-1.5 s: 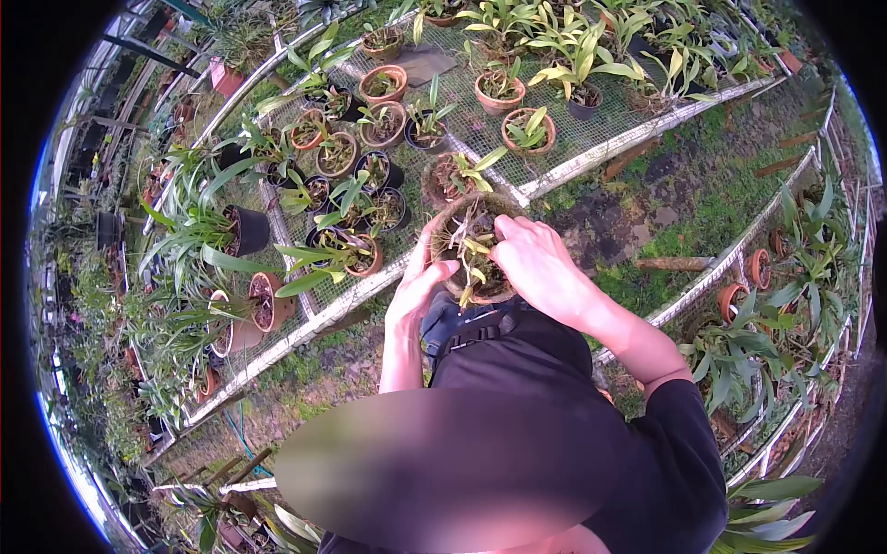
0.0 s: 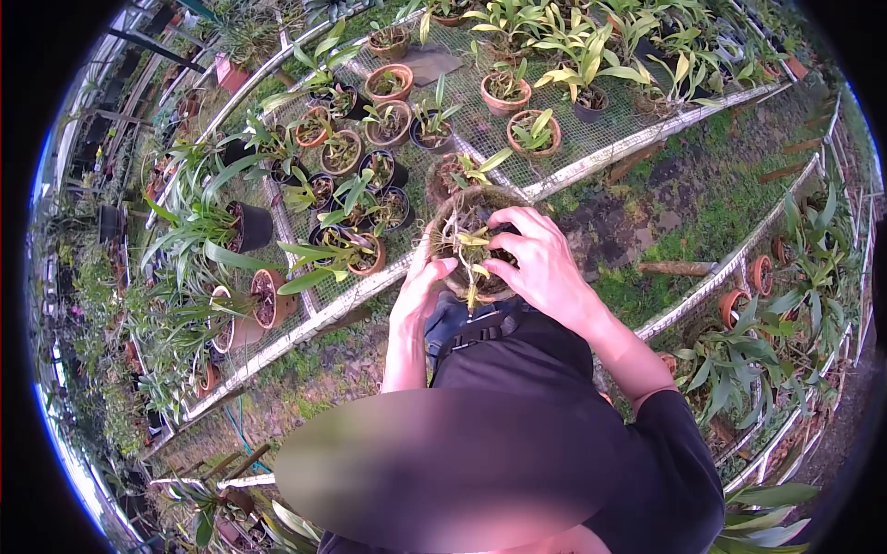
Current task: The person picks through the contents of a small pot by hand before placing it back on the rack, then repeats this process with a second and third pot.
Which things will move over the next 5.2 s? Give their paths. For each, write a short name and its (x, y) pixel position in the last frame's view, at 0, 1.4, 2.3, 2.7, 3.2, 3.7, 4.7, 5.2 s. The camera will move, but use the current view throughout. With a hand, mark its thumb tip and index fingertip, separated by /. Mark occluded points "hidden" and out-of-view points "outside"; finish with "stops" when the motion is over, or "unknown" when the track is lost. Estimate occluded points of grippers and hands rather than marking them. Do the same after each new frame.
mossy clay pot with orchid: (480, 245) (481, 238) (483, 249) (480, 247) (476, 236) (477, 232) (477, 224) (483, 227)
left hand: (448, 261)/(444, 228) (451, 256)/(444, 217) (457, 271)/(445, 215) (451, 267)/(441, 219) (428, 256)/(433, 242) (436, 249)/(439, 236) (445, 235)/(446, 226) (462, 241)/(453, 217)
right hand: (493, 265)/(496, 248) (499, 263)/(498, 243) (505, 264)/(506, 251) (512, 261)/(514, 251) (551, 237)/(550, 230) (511, 261)/(509, 245) (505, 259)/(506, 252) (500, 254)/(506, 249)

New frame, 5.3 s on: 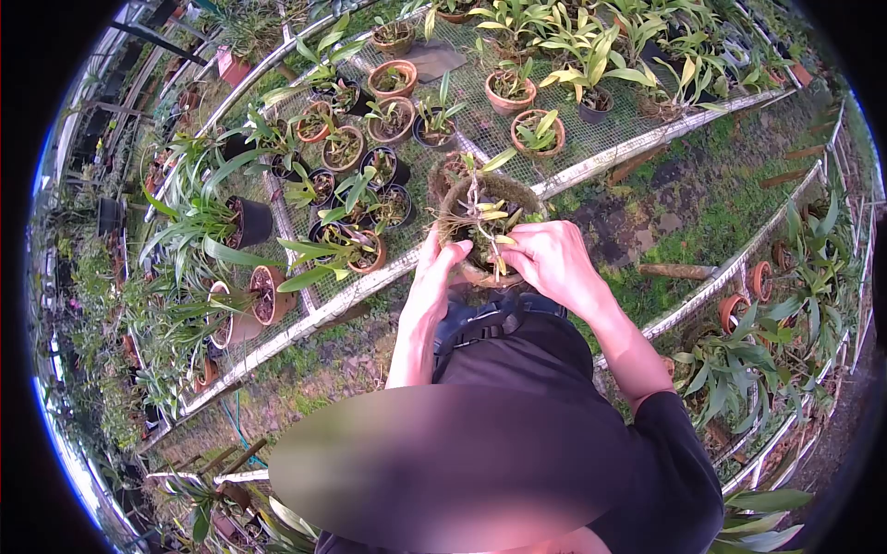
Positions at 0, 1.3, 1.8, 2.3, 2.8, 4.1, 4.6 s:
mossy clay pot with orchid: (489, 230) (487, 224) (489, 228) (485, 226) (473, 220) (479, 221) (462, 217)
left hand: (464, 243)/(457, 218) (460, 254)/(440, 213) (478, 254)/(433, 200) (458, 251)/(432, 207) (434, 241)/(427, 216) (455, 247)/(425, 212) (429, 241)/(424, 230)
right hand: (507, 255)/(510, 249) (536, 265)/(537, 256) (504, 270)/(514, 270) (526, 270)/(535, 264) (609, 220)/(605, 218) (508, 260)/(512, 247) (600, 221)/(607, 212)

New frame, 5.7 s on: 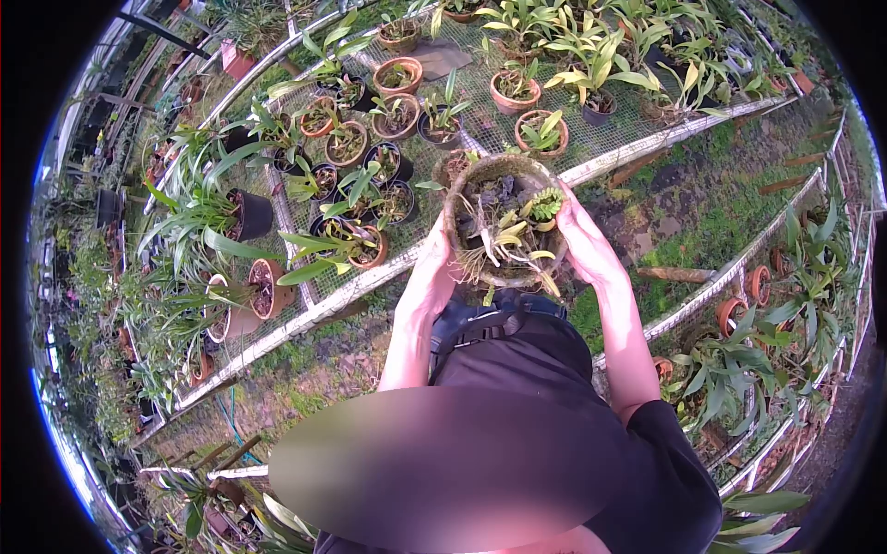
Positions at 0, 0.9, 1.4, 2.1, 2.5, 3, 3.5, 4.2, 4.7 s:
mossy clay pot with orchid: (507, 220) (492, 219) stops
left hand: (428, 231)/(454, 207) (452, 236)/(443, 200) (454, 233)/(450, 204) (454, 231)/(449, 206) (451, 236)/(449, 212) (447, 234)/(445, 212) (443, 232)/(444, 207) (447, 234)/(442, 213) (431, 234)/(451, 219)
right hand: (557, 202)/(550, 183) (513, 266)/(513, 254) (504, 260)/(501, 242) (503, 260)/(503, 251) (511, 273)/(509, 258) (520, 268)/(520, 257) (517, 275)/(517, 267) (520, 260)/(517, 254) (580, 227)/(590, 220)

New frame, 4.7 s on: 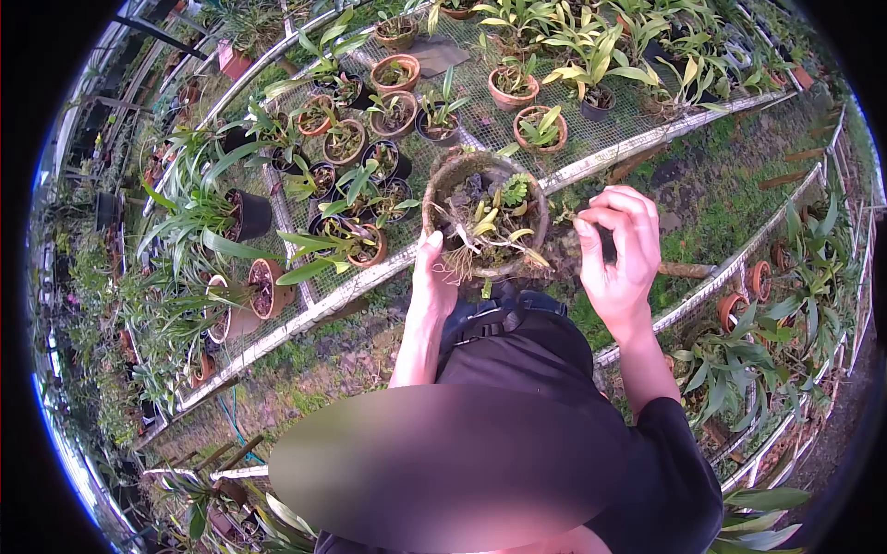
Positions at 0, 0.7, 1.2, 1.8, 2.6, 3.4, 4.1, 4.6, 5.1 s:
mossy clay pot with orchid: (485, 215) (492, 226) (487, 226) (484, 214) (504, 220) (504, 224) (499, 230) stops
left hand: (429, 231)/(449, 216) (456, 247)/(440, 212) (448, 245)/(441, 210) (427, 232)/(449, 220) (456, 240)/(452, 202) (454, 242)/(453, 207) (434, 252)/(447, 231) (453, 252)/(448, 211) (452, 252)/(452, 210)
right hand: (579, 223)/(590, 216) (495, 274)/(498, 267) (520, 272)/(522, 262) (589, 233)/(598, 216) (528, 246)/(526, 222) (529, 238)/(537, 225) (611, 213)/(616, 211) (543, 260)/(536, 242) (535, 256)/(534, 248)

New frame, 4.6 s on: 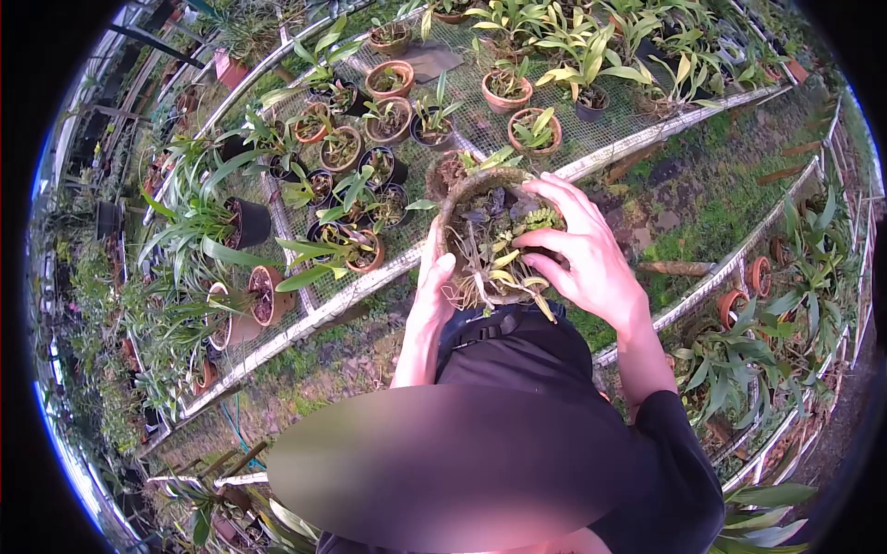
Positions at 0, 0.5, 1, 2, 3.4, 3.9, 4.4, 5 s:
left hand: (447, 255)/(442, 215) (445, 256)/(446, 214) (425, 261)/(445, 239) (426, 260)/(445, 246) (438, 266)/(435, 215) (438, 270)/(434, 220) (450, 265)/(433, 214) (441, 263)/(441, 219)
right hand: (535, 261)/(528, 243) (527, 257)/(526, 249) (553, 259)/(551, 250) (534, 251)/(529, 232) (537, 261)/(537, 250) (534, 266)/(516, 243) (528, 257)/(517, 236) (527, 256)/(530, 242)

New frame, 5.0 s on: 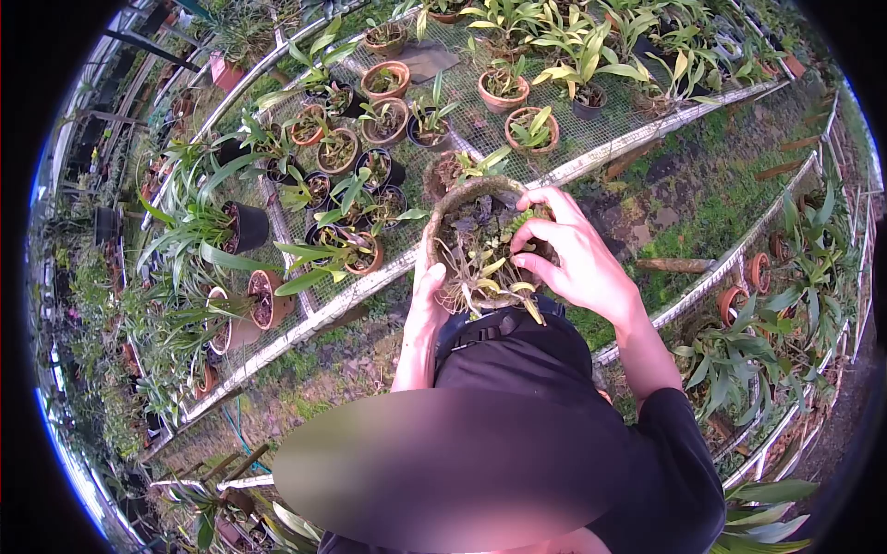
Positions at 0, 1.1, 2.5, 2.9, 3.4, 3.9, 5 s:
left hand: (440, 267)/(439, 221) (428, 255)/(448, 230) (445, 259)/(428, 212) (440, 260)/(424, 218) (453, 263)/(433, 213) (418, 266)/(439, 242) (438, 242)/(439, 214)
right hand: (525, 259)/(529, 245) (518, 268)/(519, 253) (515, 250)/(506, 228) (505, 254)/(500, 233) (508, 252)/(506, 234) (522, 235)/(528, 227) (522, 263)/(517, 255)

